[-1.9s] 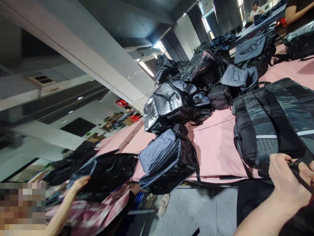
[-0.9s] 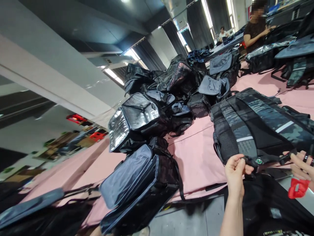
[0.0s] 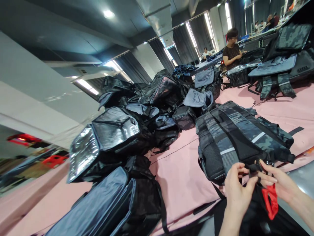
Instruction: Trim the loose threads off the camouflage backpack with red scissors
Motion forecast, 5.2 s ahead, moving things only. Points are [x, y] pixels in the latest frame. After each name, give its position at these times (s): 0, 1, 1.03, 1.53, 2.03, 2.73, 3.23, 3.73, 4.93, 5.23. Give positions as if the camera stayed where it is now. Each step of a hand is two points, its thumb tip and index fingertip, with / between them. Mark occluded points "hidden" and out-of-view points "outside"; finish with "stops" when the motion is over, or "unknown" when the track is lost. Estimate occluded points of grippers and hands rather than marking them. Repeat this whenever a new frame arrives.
red scissors with ribbon: [268, 177] [273, 179] [275, 180] [263, 174] [264, 175] hidden hidden [261, 188] [261, 171] [257, 175]
left hand: [251, 175]/[244, 165] [244, 175]/[246, 182] [245, 176]/[246, 183] [244, 175]/[246, 177] [243, 172]/[239, 166] [236, 171]/[238, 176] [239, 172]/[240, 178] [239, 172]/[242, 174] [238, 177]/[241, 177] [231, 173]/[235, 169]
right hand: [260, 159]/[265, 169] [262, 165]/[260, 168] [264, 167]/[260, 169] [252, 167]/[254, 174] [249, 167]/[255, 178] unknown

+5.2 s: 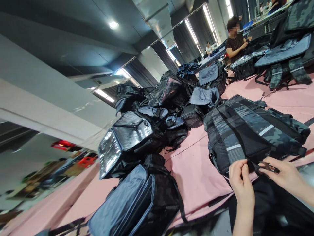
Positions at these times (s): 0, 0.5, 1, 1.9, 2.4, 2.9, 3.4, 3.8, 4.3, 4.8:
camouflage backpack: [249, 134] [251, 134] [250, 134] [249, 134] [249, 133] [249, 133] [249, 134] [248, 134] [249, 134] [261, 135]
red scissors with ribbon: [270, 168] [267, 169] [268, 170] [279, 170] [278, 170] [278, 165] [278, 161] [280, 161] [278, 168] [276, 175]
left hand: [242, 167]/[246, 163] [247, 163]/[250, 170] [254, 167]/[254, 155] [247, 163]/[251, 162] [248, 162]/[253, 164] [248, 162]/[253, 164] [248, 166]/[253, 168] [246, 169]/[250, 168] [218, 156]/[214, 155] [239, 153]/[240, 149]
right hand: [262, 169]/[262, 168] [264, 168]/[261, 168] [268, 167]/[262, 168] [273, 173]/[270, 164] [271, 171]/[268, 164] unknown

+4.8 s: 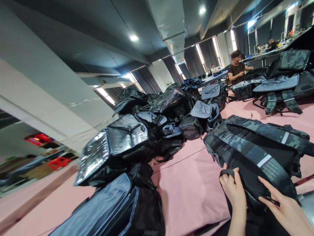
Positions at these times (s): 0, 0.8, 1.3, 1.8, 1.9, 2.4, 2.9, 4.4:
camouflage backpack: [258, 156] [245, 157] stops
red scissors with ribbon: [272, 202] [268, 193] [266, 220] [260, 217] [261, 216] [264, 213] [266, 211] [262, 215]
left hand: [236, 172]/[237, 168] [196, 227]/[198, 218] [250, 229]/[251, 222] [244, 221]/[245, 219] [246, 221]/[247, 221] [243, 217]/[244, 217] [246, 219]/[248, 222] [243, 221]/[246, 222]
right hand: [265, 197]/[261, 177] [254, 198]/[254, 188] [252, 219]/[254, 221] [260, 222]/[253, 212] [260, 219]/[253, 212] [262, 217]/[257, 209] [263, 212]/[258, 207] [264, 219]/[257, 210]

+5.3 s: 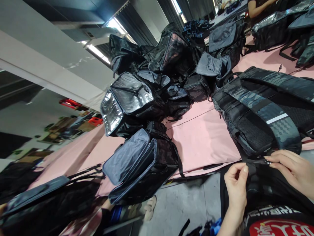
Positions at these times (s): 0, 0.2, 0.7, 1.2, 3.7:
camouflage backpack: [263, 113] [264, 114] [263, 114] [264, 113] [236, 127]
red scissors with ribbon: [271, 163] [269, 164] [269, 164] [273, 162] [287, 165]
left hand: [246, 167]/[248, 168] [246, 166]/[247, 167] [249, 167]/[250, 169] [245, 166]/[247, 167] [271, 148]/[273, 133]
right hand: [274, 166]/[267, 162] [274, 166]/[267, 163] [271, 166]/[264, 161] [276, 164]/[269, 160] [273, 159]/[275, 158]

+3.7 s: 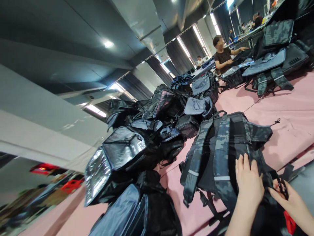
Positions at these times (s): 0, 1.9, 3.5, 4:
red scissors with ribbon: [284, 191] [275, 198] hidden [277, 190]
left hand: [260, 176]/[257, 160] [252, 198]/[260, 201] [267, 216]/[277, 223] [257, 201]/[261, 206]
right hand: [269, 188]/[272, 186] [272, 206]/[268, 195] unknown

